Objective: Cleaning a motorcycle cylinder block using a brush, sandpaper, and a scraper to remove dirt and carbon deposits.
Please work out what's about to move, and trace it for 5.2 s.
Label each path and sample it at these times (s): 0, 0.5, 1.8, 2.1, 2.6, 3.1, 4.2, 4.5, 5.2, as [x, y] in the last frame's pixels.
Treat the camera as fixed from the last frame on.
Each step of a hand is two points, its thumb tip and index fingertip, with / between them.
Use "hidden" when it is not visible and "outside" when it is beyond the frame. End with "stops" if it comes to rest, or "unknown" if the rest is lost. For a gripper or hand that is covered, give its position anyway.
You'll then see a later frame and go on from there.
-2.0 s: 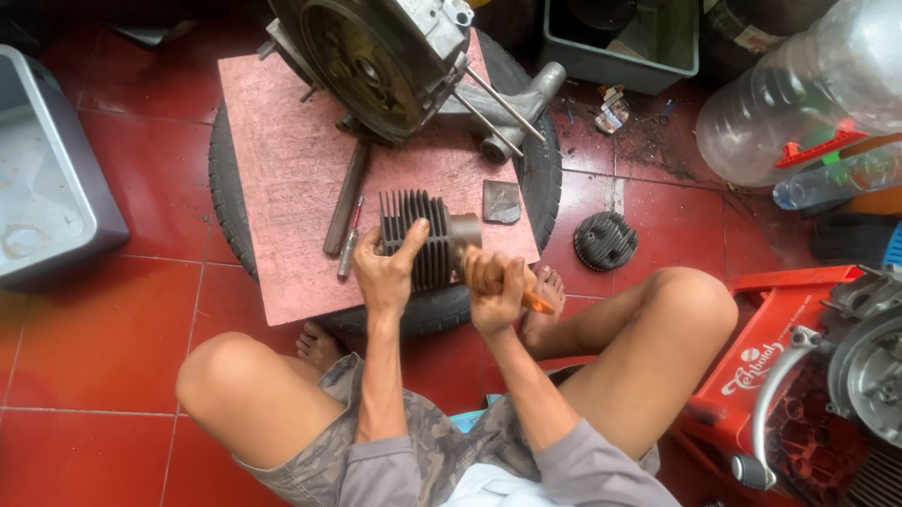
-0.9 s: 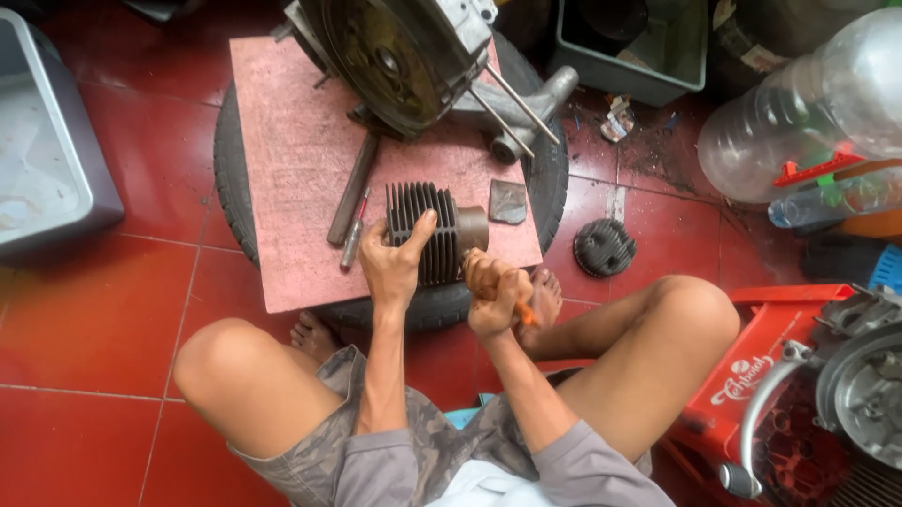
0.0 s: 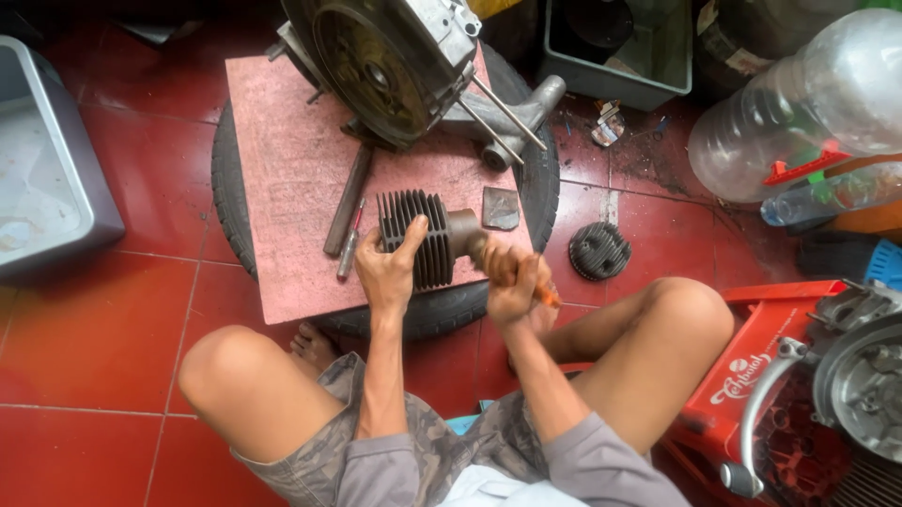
orange-handled paintbrush: [513, 273] [490, 185] [472, 174] [499, 244] [481, 183] [511, 275] [526, 250] [526, 266] [533, 238]
left hand: [427, 222]/[411, 240] [432, 225]/[416, 241] [438, 233]/[419, 245] [427, 224]/[410, 242] [438, 230]/[418, 245] [436, 227]/[419, 241] [445, 226]/[425, 243] [438, 226]/[419, 243] [438, 246]/[418, 251]
right hand: [542, 252]/[516, 284] [495, 132]/[482, 190] [466, 114]/[460, 168] [516, 207]/[501, 253] [489, 134]/[476, 163] [540, 256]/[509, 283] [565, 224]/[537, 260] [552, 252]/[521, 277] [569, 199]/[537, 228]

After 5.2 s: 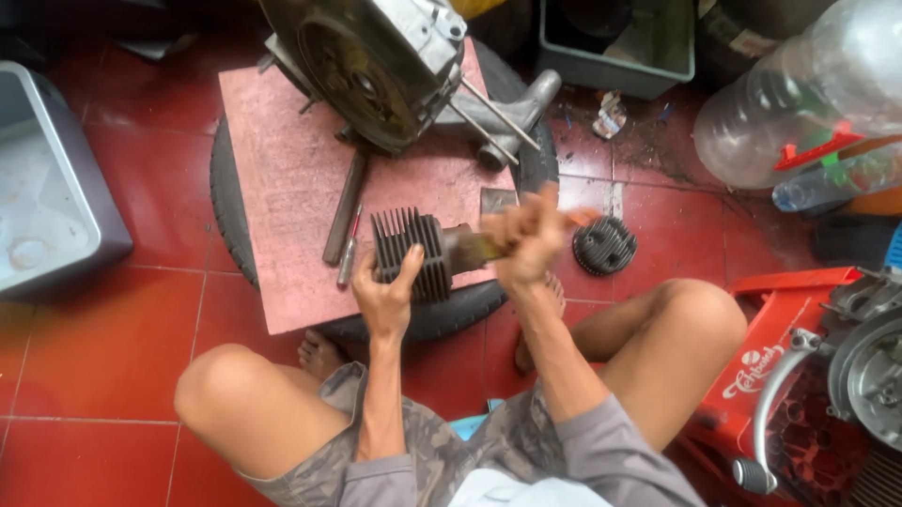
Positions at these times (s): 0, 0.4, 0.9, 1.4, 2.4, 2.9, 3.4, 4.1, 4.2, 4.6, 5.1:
finned engine cylinder block: [419, 255] [411, 271] [421, 276] [403, 272] [429, 247] stops
orange-handled paintbrush: [524, 234] [493, 187] [497, 202] [484, 268] [497, 219] [505, 253] [481, 240] [491, 305] [507, 310] [499, 291] [507, 289]
left hand: [429, 246]/[410, 251] [415, 280]/[398, 284] [430, 289]/[409, 286] [391, 243]/[377, 256] [438, 267]/[423, 269] [437, 267]/[424, 267] [439, 267]/[425, 269] [439, 266]/[424, 268] [442, 268]/[424, 270] stops
right hand: [559, 193]/[527, 224] [468, 161]/[469, 203] [475, 164]/[479, 222] [448, 242]/[457, 266] [502, 181]/[502, 224] [526, 222]/[505, 266] [489, 204]/[479, 254] [486, 293]/[488, 318] [539, 297]/[507, 321] [521, 266]/[497, 303] [526, 264]/[501, 301]

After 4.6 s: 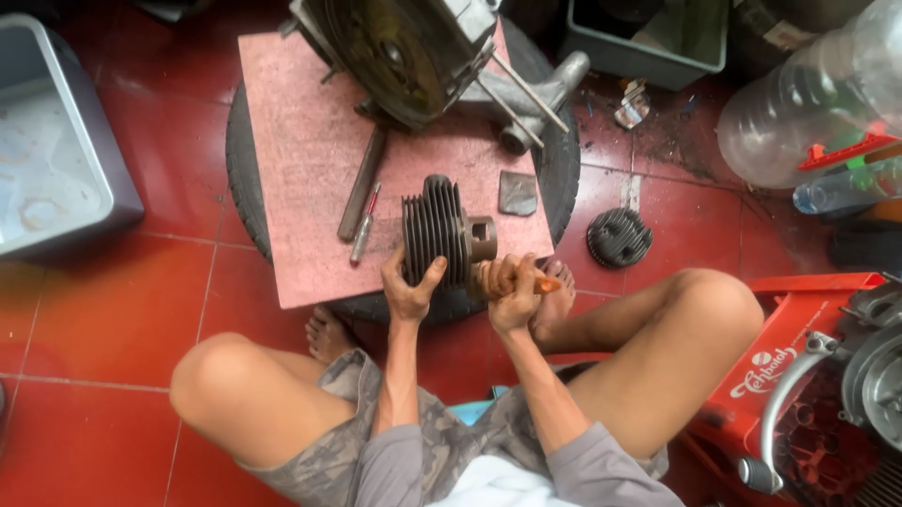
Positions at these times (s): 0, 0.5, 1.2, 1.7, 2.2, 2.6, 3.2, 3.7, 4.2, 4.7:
finned engine cylinder block: [443, 235] [447, 236] [449, 231] [452, 223] [473, 213] [490, 211] [499, 218] [503, 221] [497, 213] [497, 213]
orange-handled paintbrush: [514, 282] [523, 280] [552, 293] [536, 286] [525, 284] [536, 282] [544, 276] [576, 267] [521, 197] [458, 187]
left hand: [451, 253]/[437, 257] [450, 256]/[435, 261] [457, 243]/[439, 258] [481, 239]/[446, 253] [516, 241]/[472, 235] [534, 226]/[493, 224] [537, 251]/[511, 223] [451, 214]/[447, 189] [515, 246]/[509, 211] [471, 212]/[465, 193]
right hand: [538, 258]/[511, 294] [544, 256]/[515, 292] [582, 261]/[549, 298] [545, 249]/[513, 271] [526, 248]/[503, 249] [541, 248]/[527, 232] [533, 240]/[529, 232] [567, 229]/[555, 220] [500, 160]/[471, 160] [549, 180]/[558, 183]

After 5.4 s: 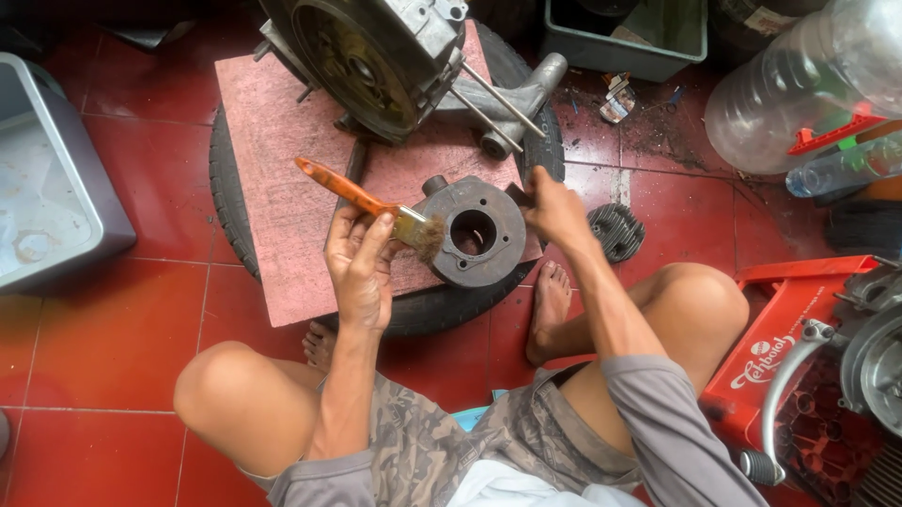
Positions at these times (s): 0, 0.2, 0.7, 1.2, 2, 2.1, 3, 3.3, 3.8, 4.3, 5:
orange-handled paintbrush: [374, 206] [362, 211] [427, 225] [405, 226] [425, 226] [420, 222] [420, 225] [408, 224] [384, 238] [404, 215] [482, 210]
folded dark sandpaper: [519, 196] [538, 204] [497, 229] [469, 227] [479, 237] [473, 236] [493, 226] [488, 223] [557, 175] [424, 191] [280, 198]
left hand: [386, 215]/[370, 199] [377, 219]/[361, 202] [478, 252]/[465, 226] [451, 231]/[437, 215] [457, 236]/[452, 223] [451, 228]/[449, 224] [466, 237]/[452, 202] [464, 239]/[448, 217] [385, 211]/[436, 211] [423, 227]/[442, 194] [323, 214]/[310, 196]
right hand: [519, 215]/[531, 194] [549, 211]/[556, 197] [502, 211]/[505, 205] [486, 239]/[484, 218] [487, 238]/[491, 213] [498, 223]/[497, 203] [492, 248]/[502, 243] [486, 237]/[495, 219] [565, 165]/[564, 145] [418, 283]/[434, 270] [452, 243]/[454, 232]

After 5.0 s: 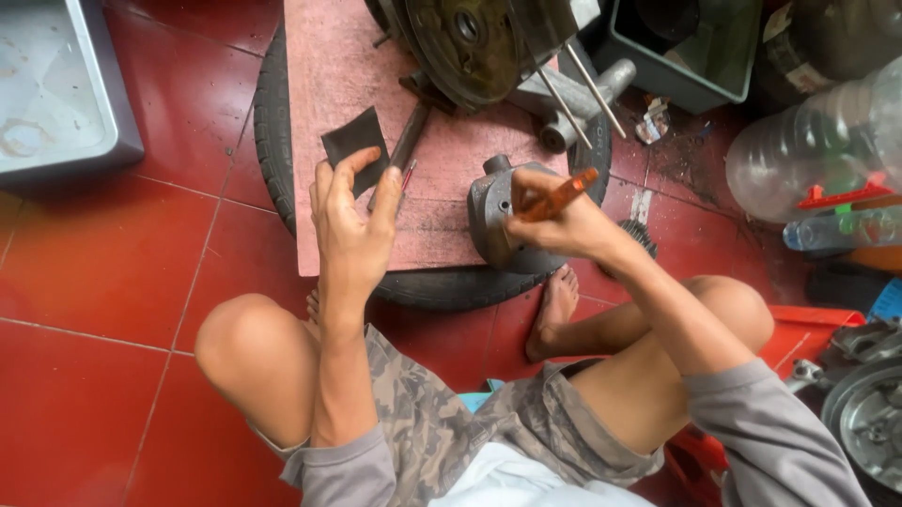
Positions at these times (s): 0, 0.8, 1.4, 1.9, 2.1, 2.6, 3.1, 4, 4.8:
orange-handled paintbrush: [548, 204] [558, 188] [548, 209] [572, 229] [575, 232] [597, 280] [557, 312] [552, 177] [421, 206]
folded dark sandpaper: [357, 149] [385, 156] [394, 164] [401, 166] [402, 167] [445, 171] [445, 171] [445, 168] [405, 172]
left hand: [398, 176]/[381, 154] [426, 187]/[405, 166] [439, 196]/[415, 174] [442, 197]/[419, 176] [445, 199]/[420, 177] [484, 220]/[456, 183] [486, 218]/[458, 181] [471, 212]/[461, 181] [415, 191]/[352, 158]
right hand: [508, 232]/[514, 221] [523, 176]/[522, 185] [506, 197]/[509, 184] [535, 230]/[537, 237] [545, 231]/[549, 234] [575, 249]/[584, 251] [562, 283]/[563, 289] [554, 151]/[553, 155] [447, 224]/[444, 205]

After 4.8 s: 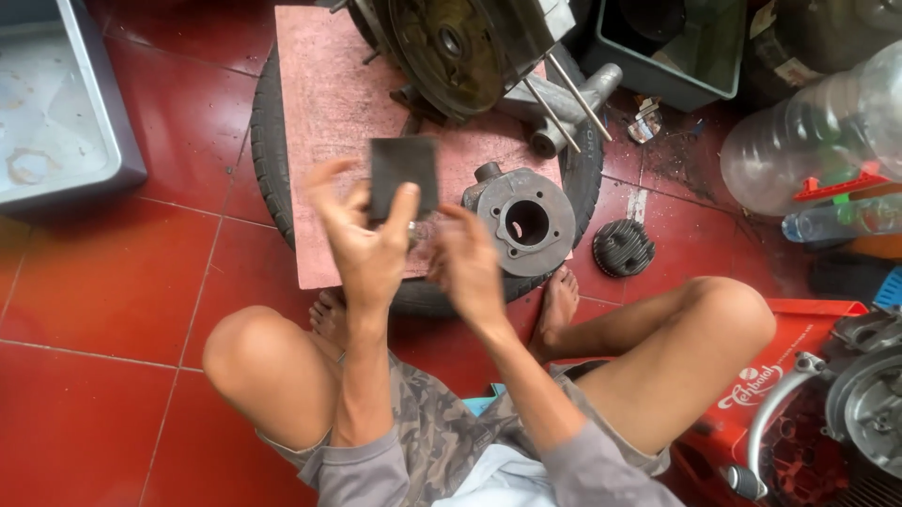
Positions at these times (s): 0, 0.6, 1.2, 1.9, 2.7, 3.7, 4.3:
finned engine cylinder block: [521, 221] [521, 221] [521, 240] [519, 224] stops
folded dark sandpaper: [403, 177] [625, 247] [622, 266] [563, 262] [568, 257] [640, 289] [592, 254]
left hand: [414, 195]/[352, 165] [474, 201]/[462, 180] [478, 184]/[484, 180] [473, 200]/[463, 190] [475, 204]/[462, 192] [486, 211]/[472, 202] [479, 205]/[467, 198]
right hand: [446, 227]/[442, 208] [652, 237]/[649, 239] [633, 252]/[649, 258] [550, 255]/[566, 247] [556, 244]/[567, 243] [624, 280]/[625, 278] [565, 250]/[596, 234]

